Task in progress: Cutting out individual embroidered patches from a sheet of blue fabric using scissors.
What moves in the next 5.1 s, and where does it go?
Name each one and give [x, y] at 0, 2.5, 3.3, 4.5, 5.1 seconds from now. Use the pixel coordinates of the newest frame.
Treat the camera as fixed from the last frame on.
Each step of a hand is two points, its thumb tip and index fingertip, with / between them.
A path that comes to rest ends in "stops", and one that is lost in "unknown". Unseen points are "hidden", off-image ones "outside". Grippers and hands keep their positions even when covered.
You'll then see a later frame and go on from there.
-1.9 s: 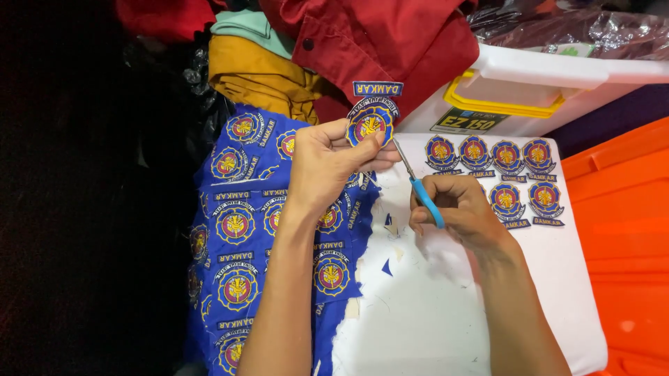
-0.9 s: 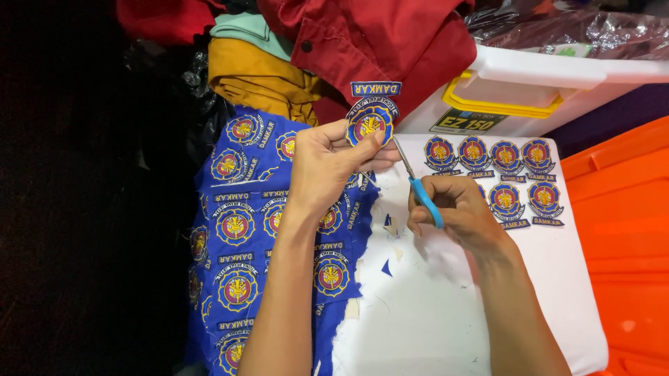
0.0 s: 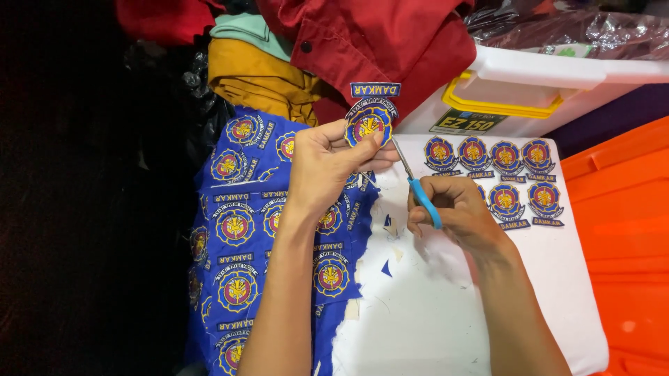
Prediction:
blue-handled scissors: [415, 186] hidden [420, 182] [418, 175] [408, 175]
left hand: [387, 134]/[384, 134] [376, 124]/[383, 120] [376, 126]/[375, 111] [388, 129]/[381, 113] [385, 130]/[379, 115]
right hand: [407, 212]/[428, 218] [547, 341]/[435, 345] [419, 212]/[417, 216] [446, 188]/[415, 219] [423, 196]/[398, 213]

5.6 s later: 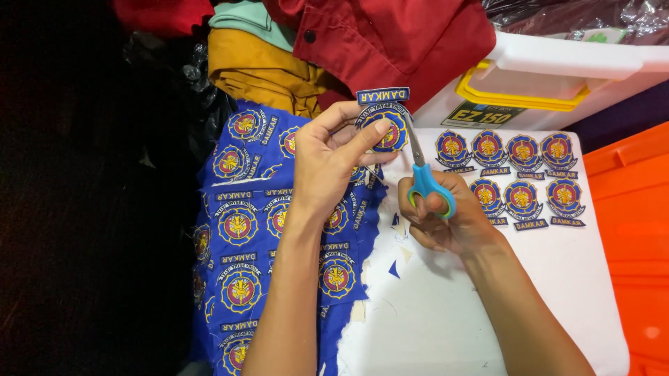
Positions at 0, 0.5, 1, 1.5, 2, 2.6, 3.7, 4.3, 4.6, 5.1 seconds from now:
blue-handled scissors: [422, 173] [461, 146] [466, 150] [478, 145] [467, 151] [470, 150] [438, 182] [436, 178] [436, 177] [478, 139]
embroidered DAMKAR patch: [384, 123] [417, 145] [434, 132] [433, 139] [431, 132] [426, 139] [403, 126] [403, 125] [402, 124] [432, 142]
left hand: [389, 126]/[381, 110] [420, 149]/[396, 137] [439, 152]/[440, 139] [428, 142]/[429, 138] [433, 151]/[433, 137] [427, 148]/[427, 141] [398, 130]/[400, 121] [397, 130]/[401, 121] [396, 129]/[399, 122] [425, 150]/[426, 143]
right hand: [431, 195]/[418, 213] [427, 157]/[456, 184] [434, 156]/[460, 182] [446, 150]/[467, 178] [437, 156]/[460, 182] [438, 156]/[462, 183] [439, 208]/[437, 218] [438, 202]/[435, 215] [435, 204]/[441, 215] [445, 153]/[474, 176]

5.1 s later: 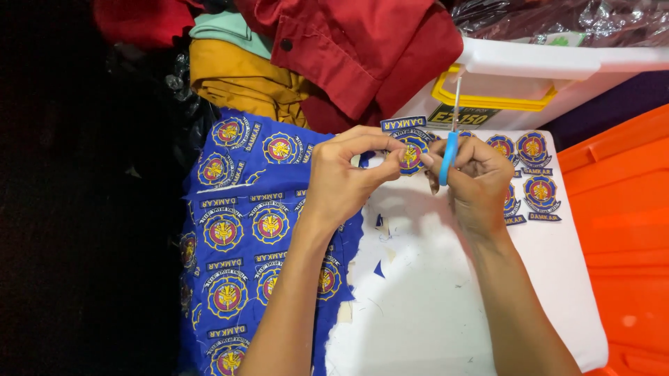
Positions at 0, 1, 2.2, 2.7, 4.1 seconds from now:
blue-handled scissors: [453, 141] [446, 151] [407, 182] stops
embroidered DAMKAR patch: [409, 145] [392, 123] stops
left hand: [402, 153]/[402, 146] [384, 141]/[372, 116] [368, 128]/[366, 124] [373, 131]/[367, 126] [369, 133]/[357, 120]
right hand: [423, 155]/[451, 177] [424, 170]/[428, 187] [430, 203]/[402, 225] [434, 206]/[404, 228] [430, 202]/[407, 226]

